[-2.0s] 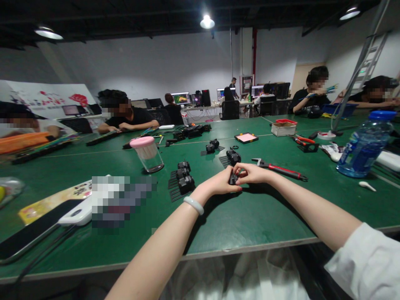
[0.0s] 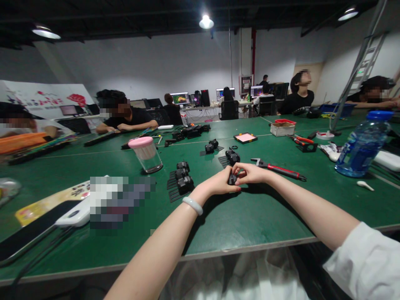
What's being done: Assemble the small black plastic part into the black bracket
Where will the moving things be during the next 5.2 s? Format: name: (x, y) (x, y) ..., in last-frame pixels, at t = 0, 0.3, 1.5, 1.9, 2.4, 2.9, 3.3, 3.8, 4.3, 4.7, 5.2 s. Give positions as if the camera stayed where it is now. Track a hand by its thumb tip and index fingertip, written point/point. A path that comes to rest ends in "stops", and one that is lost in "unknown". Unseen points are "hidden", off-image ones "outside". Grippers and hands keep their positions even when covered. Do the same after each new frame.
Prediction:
black plastic bracket assembly: (232, 178) (232, 178) (232, 178) (233, 179) (229, 173) (225, 165) (216, 162) (215, 166) (216, 168) stops
adjustable wrench with red and black handle: (278, 169) (278, 169) (278, 169) (278, 169) (273, 166) (278, 166) (266, 160) (253, 167) (251, 170) stops
left hand: (240, 190)/(236, 176) (240, 190)/(236, 176) (241, 191)/(236, 177) (240, 190)/(235, 175) (237, 183)/(232, 167) (232, 169)/(226, 158) (214, 153)/(219, 153) (209, 151)/(222, 155) (212, 151)/(226, 157) (212, 152)/(226, 158) (212, 155)/(223, 158)
right hand: (239, 185)/(234, 175) (238, 184)/(234, 176) (237, 181)/(234, 177) (237, 176)/(234, 175) (270, 171)/(269, 165) (269, 168)/(270, 164) (260, 160)/(259, 158) (248, 169)/(247, 166) (242, 174)/(244, 167) (237, 178)/(243, 167) (233, 182)/(242, 168)

